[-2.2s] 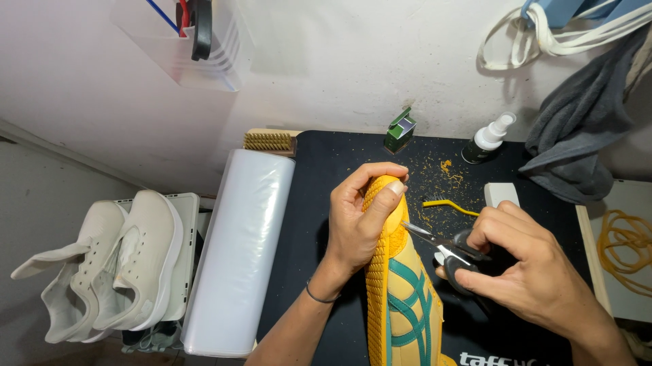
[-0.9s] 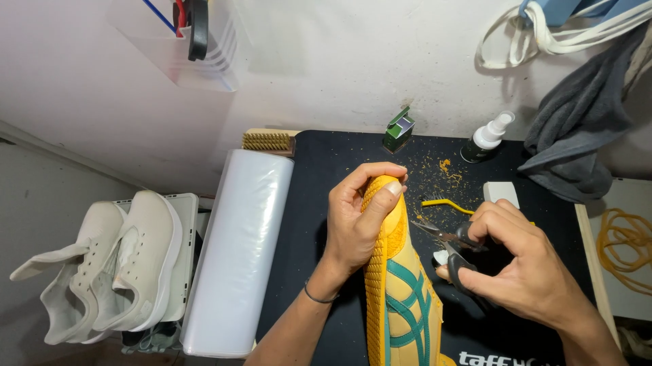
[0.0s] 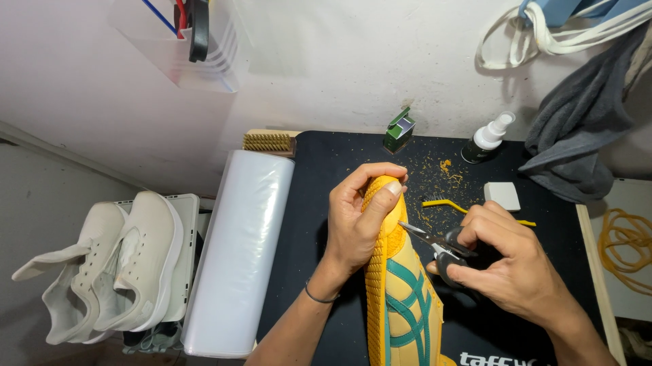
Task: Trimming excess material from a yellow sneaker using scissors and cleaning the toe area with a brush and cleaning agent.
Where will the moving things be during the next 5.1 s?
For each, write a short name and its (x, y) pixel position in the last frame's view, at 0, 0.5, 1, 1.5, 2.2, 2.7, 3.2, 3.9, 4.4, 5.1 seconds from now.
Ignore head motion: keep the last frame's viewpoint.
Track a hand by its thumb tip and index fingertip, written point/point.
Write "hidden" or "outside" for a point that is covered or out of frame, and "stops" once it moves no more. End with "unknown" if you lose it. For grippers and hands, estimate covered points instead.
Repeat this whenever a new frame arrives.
yellow sneaker with green stripes: (402, 291) (403, 290) (402, 291) (400, 293) (398, 293) (399, 294) (399, 293) (398, 296) (398, 295) (377, 292)
black-handled scissors: (438, 245) (449, 243) (447, 241) (443, 238) (435, 241) (438, 240) (441, 243) (440, 248) (438, 244) (508, 258)
left hand: (396, 186)/(406, 176) (395, 185)/(406, 175) (394, 187)/(406, 177) (391, 192)/(407, 178) (391, 192)/(404, 177) (392, 191)/(407, 178) (394, 191)/(408, 179) (393, 191)/(407, 178) (391, 190)/(405, 178) (362, 176)/(389, 166)
right hand: (433, 268)/(473, 259) (437, 272)/(477, 254) (455, 257)/(473, 246) (445, 259)/(470, 240) (445, 258)/(464, 238) (453, 257)/(472, 239) (452, 261)/(476, 244) (457, 268)/(473, 246) (456, 263)/(470, 242) (510, 278)/(535, 268)

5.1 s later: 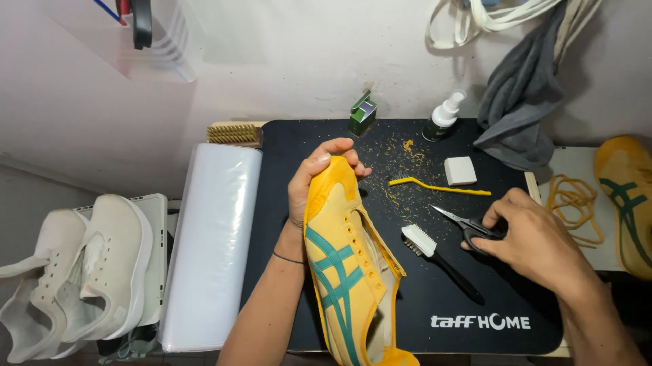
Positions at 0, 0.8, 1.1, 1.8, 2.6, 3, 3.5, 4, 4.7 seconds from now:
yellow sneaker with green stripes: (348, 266) (346, 261) (368, 267) (369, 271) (372, 262) (373, 266) (372, 266) (373, 267) (379, 266)
brush with white head and black handle: (438, 260) (441, 259) (432, 245) (396, 187) (390, 182) (400, 172) (396, 175) (399, 168) (419, 150)
left hand: (326, 157)/(352, 145) (321, 149)/(345, 157) (337, 160)/(370, 154) (379, 229)/(374, 160) (379, 225)/(377, 162) (381, 228)/(383, 167) (380, 232)/(382, 166) (383, 236)/(384, 173) (392, 228)/(384, 164)
right hand: (472, 243)/(492, 232) (438, 264)/(451, 266) (427, 248)/(421, 252) (401, 195)/(389, 183) (395, 184)/(383, 174) (406, 178)/(390, 160) (399, 183)/(386, 167) (405, 175)/(391, 163) (432, 156)/(418, 144)

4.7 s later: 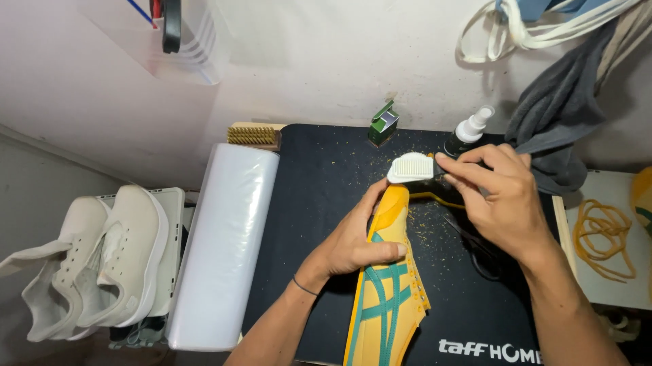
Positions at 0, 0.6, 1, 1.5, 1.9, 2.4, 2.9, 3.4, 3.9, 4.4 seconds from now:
yellow sneaker with green stripes: (388, 286) (391, 282) (392, 284) (393, 289) (380, 292) (374, 288) (375, 285) (373, 286) (376, 288) (383, 291)
brush with white head and black handle: (439, 170) (472, 166) (447, 213) (458, 168) (468, 167) (430, 176) (416, 196) (415, 195) (415, 201) (426, 188)
left hand: (404, 249)/(401, 179) (413, 269)/(404, 176) (413, 270)/(403, 177) (406, 265)/(404, 180) (377, 257)/(401, 180) (370, 251)/(396, 183) (371, 248)/(402, 179) (367, 244)/(403, 183) (382, 251)/(386, 175) (400, 257)/(380, 170)
right hand: (452, 175)/(438, 162) (470, 171)/(465, 154) (450, 218)/(432, 200) (467, 173)/(462, 157) (471, 174)/(467, 151) (437, 184)/(430, 167) (419, 201)/(410, 186) (420, 201)/(411, 185) (420, 207)/(407, 188) (435, 199)/(423, 177)

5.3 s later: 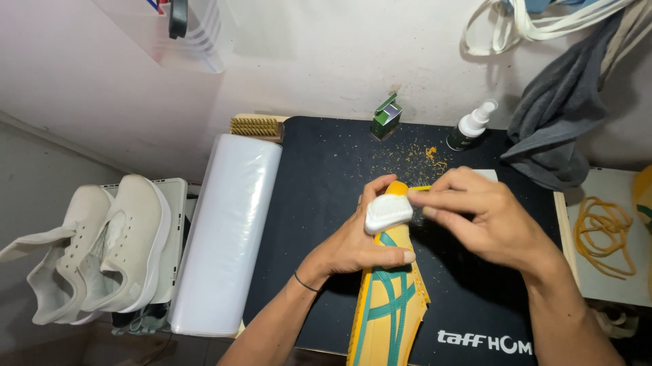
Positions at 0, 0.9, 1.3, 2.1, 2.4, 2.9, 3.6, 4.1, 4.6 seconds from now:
yellow sneaker with green stripes: (390, 285) (391, 285) (391, 286) (391, 286) (390, 285) (391, 284) (390, 284) (387, 284) (376, 281)
brush with white head and black handle: (418, 208) (432, 183) (438, 179) (439, 183) (424, 218) (439, 206) (444, 178) (439, 172) (448, 158)
left hand: (410, 258)/(394, 180) (407, 256)/(394, 181) (410, 256)/(395, 182) (409, 258)/(396, 182) (408, 259)/(390, 180) (409, 256)/(393, 180) (410, 261)/(396, 177) (405, 276)/(391, 183) (383, 269)/(382, 184)
right hand: (428, 211)/(411, 198) (437, 201)/(423, 183) (446, 182)/(436, 165) (447, 189)/(437, 170) (432, 223)/(414, 204) (442, 212)/(425, 192) (450, 184)/(442, 162) (444, 177)/(439, 161) (454, 167)/(449, 151)

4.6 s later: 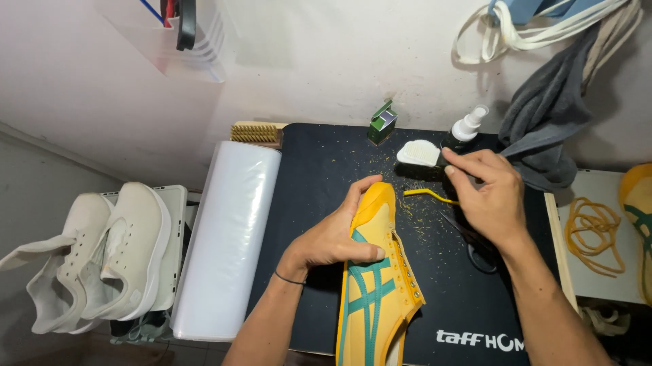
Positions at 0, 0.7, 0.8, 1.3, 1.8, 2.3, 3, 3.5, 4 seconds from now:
yellow sneaker with green stripes: (376, 281) (365, 279) (366, 277) (362, 277) (359, 271) stops
brush with white head and black handle: (444, 162) (412, 176) (420, 175) (440, 161) (420, 187) (409, 206) (418, 180) (437, 191) (442, 185)
left hand: (382, 268)/(381, 186) (370, 244)/(379, 186) (371, 245)/(379, 187) (365, 227)/(382, 175) (362, 183)/(388, 183) (359, 188)/(386, 186) (366, 191)/(390, 187) (372, 189)/(382, 187) (354, 224)/(349, 211)
right hand: (450, 171)/(446, 155) (416, 181)/(412, 167) (424, 178)/(418, 164) (442, 167)/(439, 153) (423, 191)/(417, 180) (410, 208)/(403, 195) (422, 183)/(414, 170) (441, 193)/(436, 182) (451, 198)/(445, 177)

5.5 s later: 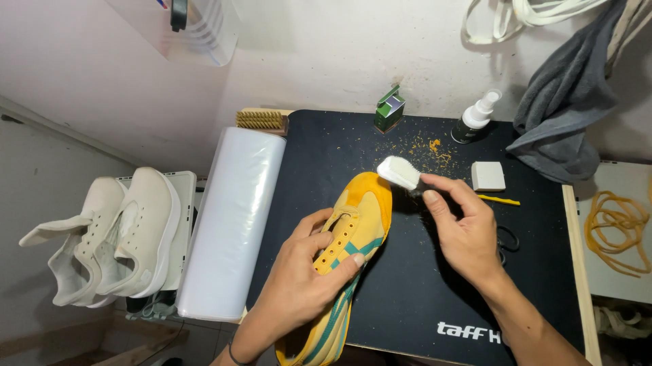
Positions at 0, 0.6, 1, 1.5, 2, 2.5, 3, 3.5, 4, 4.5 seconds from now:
yellow sneaker with green stripes: (340, 264) (329, 270) (332, 272) (330, 271) (330, 269) (329, 269) (332, 271) (338, 272) (345, 273) (357, 273)
brush with white head and black handle: (424, 186) (426, 194) (425, 213) (433, 179) (428, 183) (432, 173) (417, 175) (416, 178) (410, 176) (407, 173)
left hand: (359, 258)/(351, 264) (340, 258)/(338, 265) (344, 259)/(339, 266) (342, 258)/(341, 263) (343, 259)/(341, 262) (342, 257)/(344, 258) (343, 259)/(343, 261) (348, 259)/(354, 257) (355, 262)/(357, 262) (364, 265)/(360, 271)
right hand: (428, 194)/(423, 177) (432, 199)/(424, 187) (430, 218)/(421, 203) (441, 185)/(432, 171) (436, 185)/(428, 171) (438, 175)/(431, 163) (426, 177)/(415, 166) (425, 179)/(411, 167) (420, 177)/(401, 166) (418, 172)/(400, 165)

